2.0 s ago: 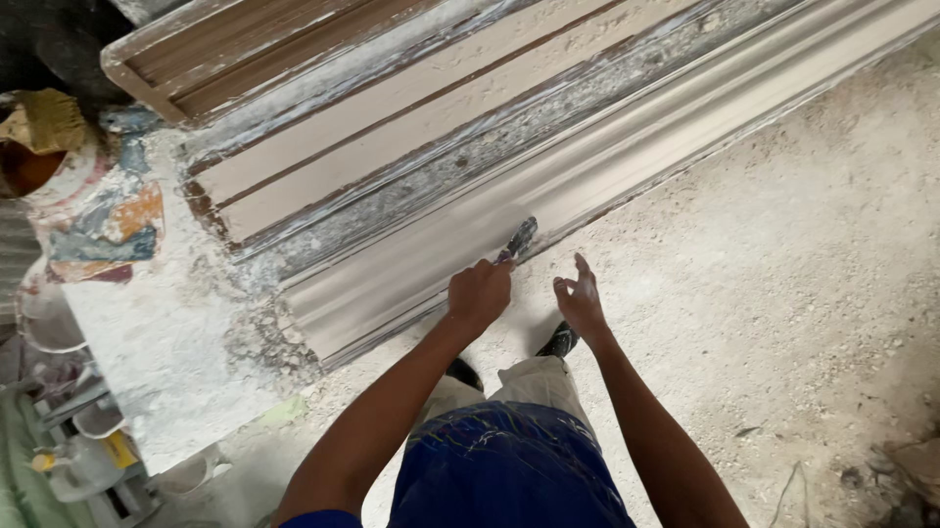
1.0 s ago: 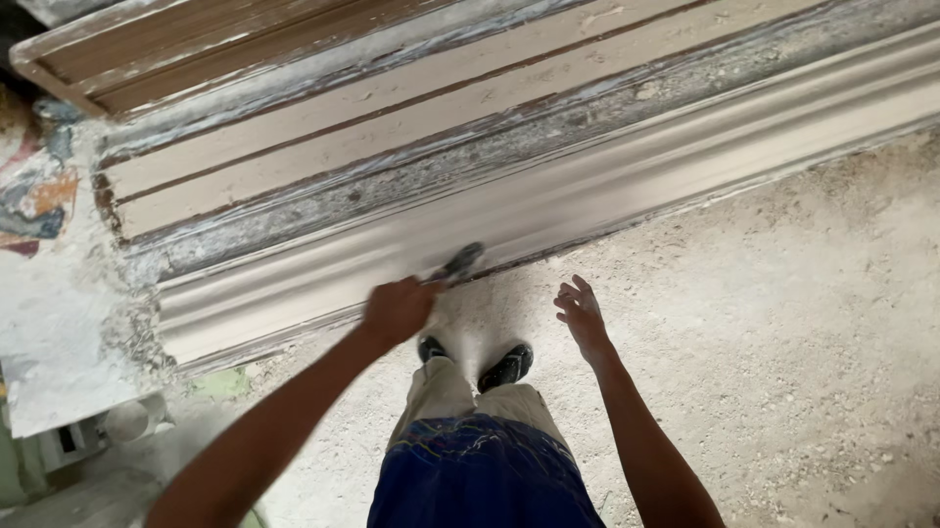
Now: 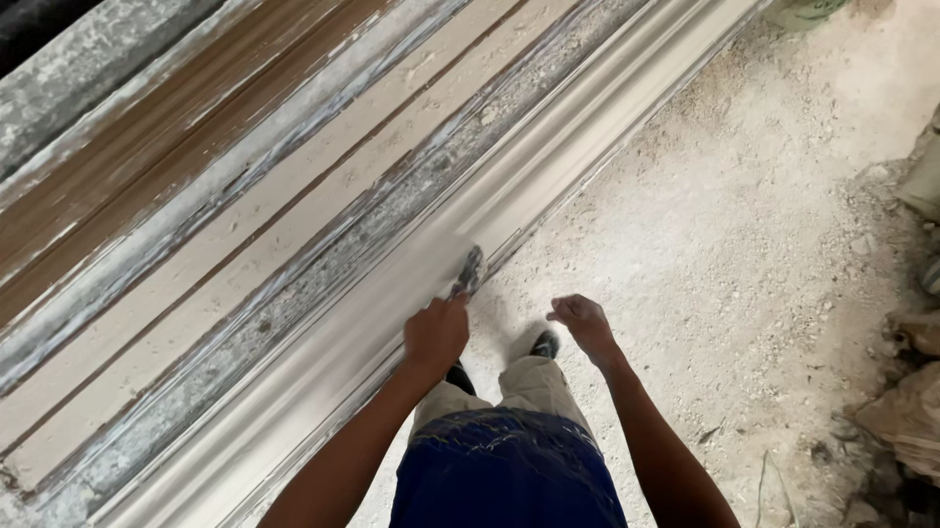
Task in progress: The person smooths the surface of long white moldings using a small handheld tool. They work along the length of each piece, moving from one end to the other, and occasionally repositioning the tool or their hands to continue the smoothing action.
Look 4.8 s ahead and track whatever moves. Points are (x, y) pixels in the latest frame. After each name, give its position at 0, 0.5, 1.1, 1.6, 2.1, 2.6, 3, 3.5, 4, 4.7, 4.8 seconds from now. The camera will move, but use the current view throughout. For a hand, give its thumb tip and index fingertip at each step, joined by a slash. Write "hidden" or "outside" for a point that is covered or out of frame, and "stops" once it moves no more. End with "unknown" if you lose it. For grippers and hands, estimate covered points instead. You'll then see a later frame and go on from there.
small metal scraper with purple handle: (464, 280) (569, 166) (600, 146) (590, 145) (661, 82) (683, 89) (686, 99) (698, 101) (708, 100) (779, 23) (789, 16)
left hand: (459, 315)/(468, 300) (571, 196)/(569, 195) (598, 170)/(591, 170) (592, 172)/(583, 177) (660, 112)/(656, 113) (679, 112)/(673, 114) (682, 119)/(675, 120) (699, 126)/(693, 120) (712, 125)/(705, 117) (779, 49)/(776, 44) (786, 44)/(784, 40)
right hand: (557, 304)/(555, 305) (611, 262)/(603, 256) (674, 232)/(664, 236) (720, 220)/(707, 220) (705, 165)/(693, 164) (763, 121)/(746, 122) (801, 73)/(781, 74) (782, 38)/(785, 12) (779, 38)/(779, 28) (792, 26)/(769, 37) (792, 24)/(766, 40)

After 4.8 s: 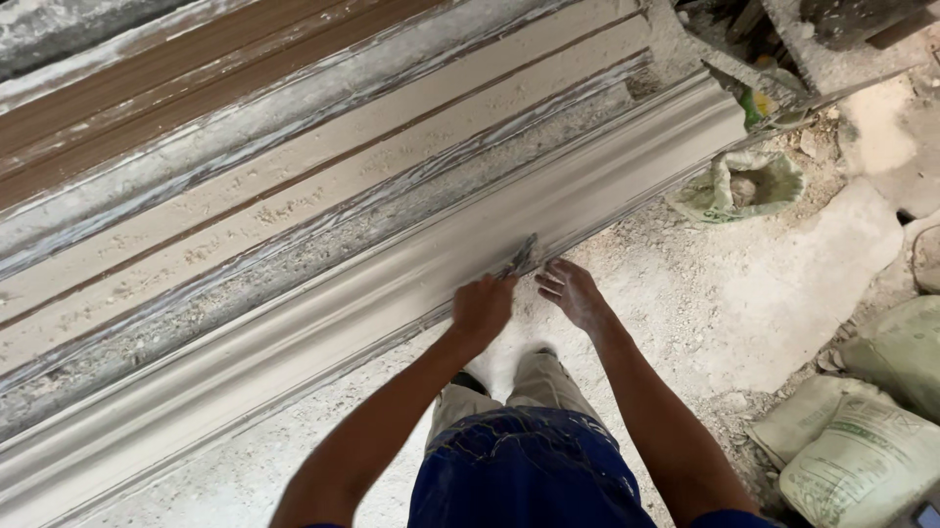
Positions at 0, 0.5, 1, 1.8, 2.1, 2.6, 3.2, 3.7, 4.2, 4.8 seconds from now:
small metal scraper with purple handle: (517, 263) (528, 249) (499, 263) (550, 248) (554, 246) (579, 232) (611, 216) (626, 218) (686, 203) (575, 130)
left hand: (502, 291)/(510, 283) (515, 281)/(522, 268) (474, 299)/(482, 283) (519, 280)/(530, 263) (532, 276)/(542, 264) (561, 263)/(566, 251) (594, 247)/(597, 241) (636, 242)/(634, 233) (690, 225)/(681, 220) (574, 154)/(561, 137)
right hand: (550, 261)/(544, 260) (576, 253)/(558, 256) (621, 228)/(594, 233) (645, 222)/(623, 224) (647, 222)/(627, 224) (646, 221)/(623, 225) (651, 221)/(618, 223) (663, 228)/(630, 228) (686, 251)/(663, 251) (683, 253)/(664, 250)

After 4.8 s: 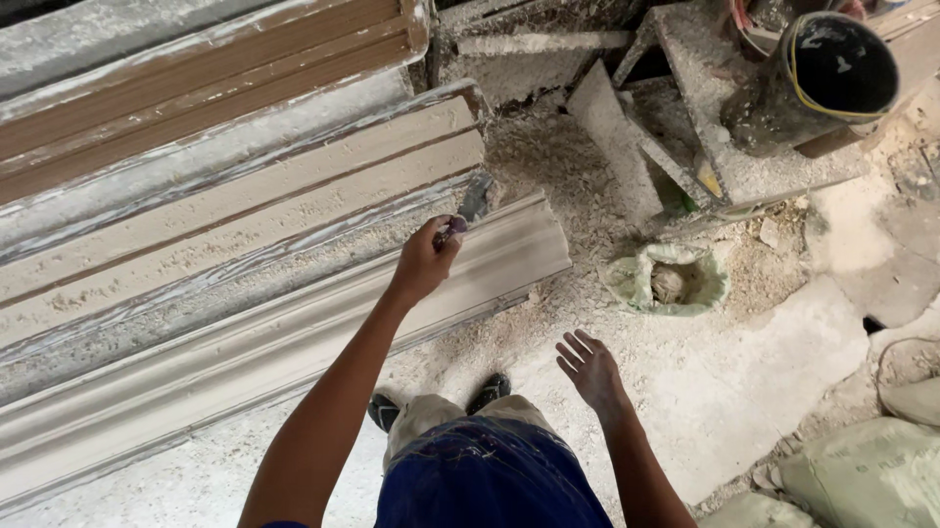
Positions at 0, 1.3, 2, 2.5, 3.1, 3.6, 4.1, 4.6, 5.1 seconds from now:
small metal scraper with purple handle: (464, 214) (457, 206) (495, 203) (505, 161) (450, 218) (296, 407) outside outside outside
left hand: (459, 238)/(453, 218) (446, 214)/(448, 206) (483, 196)/(482, 197) (484, 175)/(499, 158) (459, 204)/(460, 221) (300, 444)/(274, 417) outside outside outside
right hand: (588, 339)/(576, 331) (605, 336)/(596, 327) (579, 348)/(569, 339) (556, 333)/(549, 326) (555, 339)/(547, 330) (447, 373)/(446, 367) (265, 463)/(284, 452) outside outside

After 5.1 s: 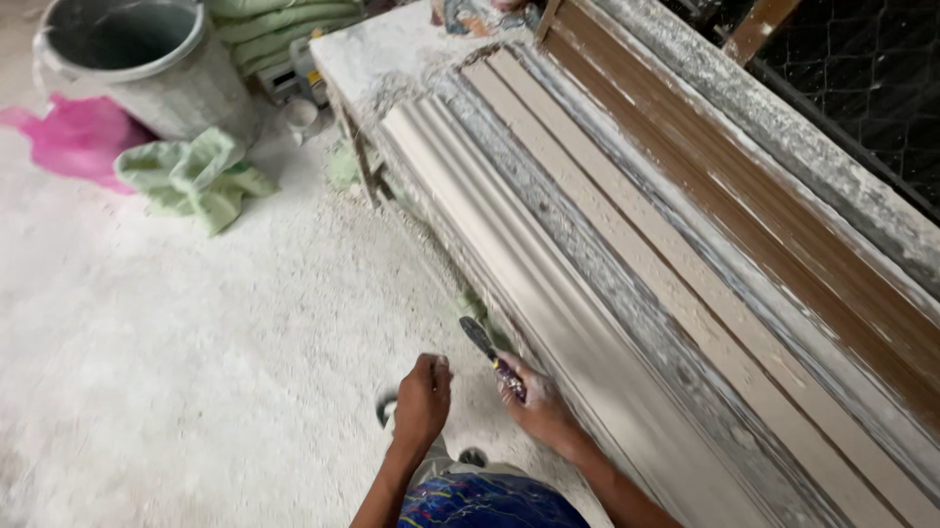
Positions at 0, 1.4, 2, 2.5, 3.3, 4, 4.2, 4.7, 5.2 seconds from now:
small metal scraper with purple handle: (493, 356) (421, 169) (428, 174) (450, 184) (444, 162) (465, 189) (439, 157) (428, 123) (449, 115)
left hand: (444, 361)/(442, 362) (413, 179)/(417, 169) (407, 171)/(424, 152) (415, 181)/(420, 160) (415, 185)/(418, 161) (408, 180)/(413, 156) (412, 180)/(417, 157) (405, 128)/(421, 138) (423, 118)/(436, 115)
right hand: (503, 389)/(502, 355) (417, 175)/(433, 169) (422, 176)/(438, 180) (442, 182)/(449, 196) (439, 167)/(448, 190) (461, 184)/(466, 201) (438, 161)/(442, 179) (418, 133)/(430, 140) (447, 279)/(445, 284)

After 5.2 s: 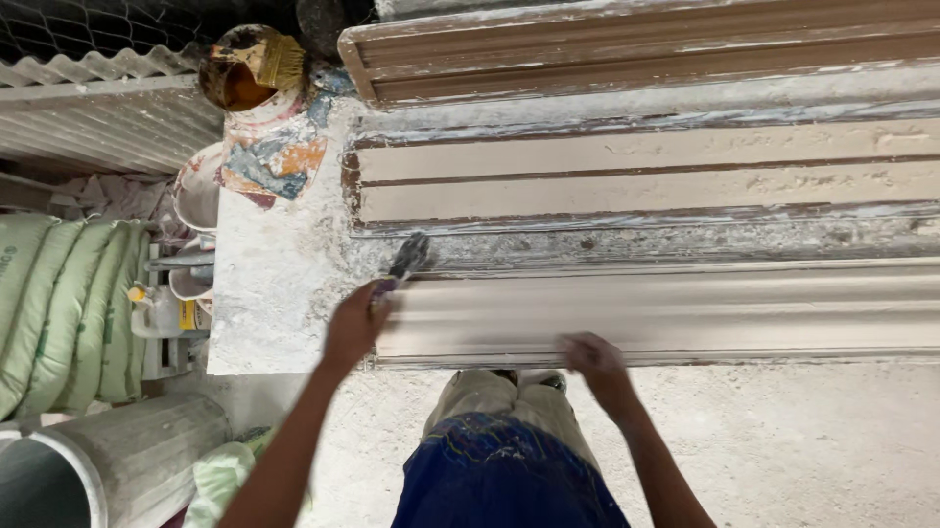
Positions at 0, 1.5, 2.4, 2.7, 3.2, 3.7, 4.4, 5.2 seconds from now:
small metal scraper with purple handle: (399, 268) (492, 290) (458, 309) (388, 314) (470, 299) (505, 296) (552, 292) (606, 281)
left hand: (392, 299)/(392, 282) (471, 305)/(484, 303) (424, 322)/(442, 310) (347, 328)/(375, 315) (437, 314)/(448, 305) (472, 310)/(475, 305) (535, 304)/(536, 298) (585, 293)/(584, 288)
right hand: (569, 349)/(566, 350) (562, 369)/(628, 362) (553, 374)/(619, 363) (560, 373)/(627, 365) (559, 366)/(627, 359) (562, 366)/(628, 359) (585, 379)/(632, 378) (692, 340)/(735, 336)

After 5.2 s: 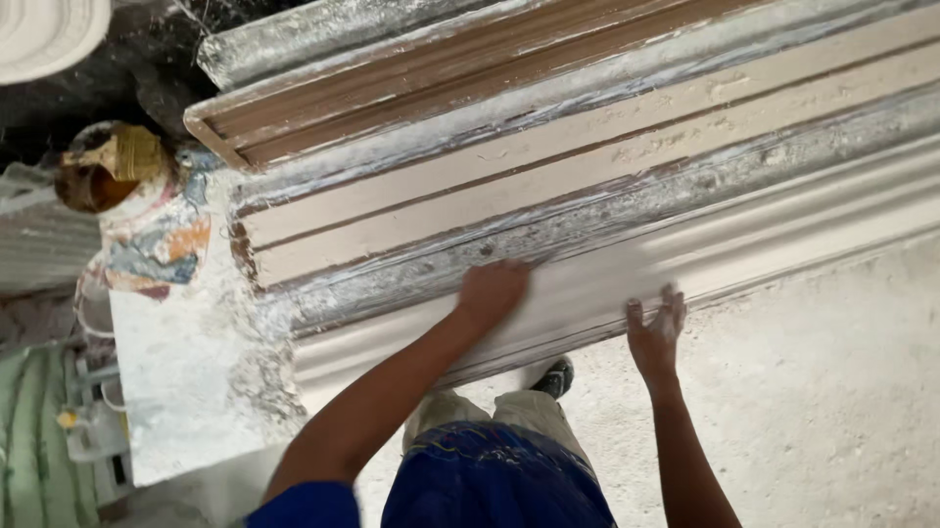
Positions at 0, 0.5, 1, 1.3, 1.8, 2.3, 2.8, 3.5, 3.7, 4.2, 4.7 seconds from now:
small metal scraper with purple handle: (532, 263) (381, 307) (496, 271) (355, 317) (396, 301) (401, 302) (433, 298) (435, 307) (442, 311) (416, 318) hidden
left hand: (514, 279)/(513, 275) (374, 320)/(371, 314) (479, 295)/(476, 281) (344, 334)/(341, 326) (386, 314)/(378, 305) (385, 320)/(398, 316) (417, 315)/(426, 307) (418, 327)/(421, 323) (431, 332)/(436, 321) (398, 341)/(407, 329) (555, 275)/(552, 280)
right hand: (626, 298)/(667, 282) (609, 294)/(665, 255) (614, 300)/(674, 262) (610, 308)/(675, 263) (606, 312)/(673, 275) (601, 311)/(673, 274) (599, 316)/(668, 275) (596, 315)/(662, 277) (595, 316)/(661, 277) (596, 316)/(661, 277) (596, 322)/(664, 284)

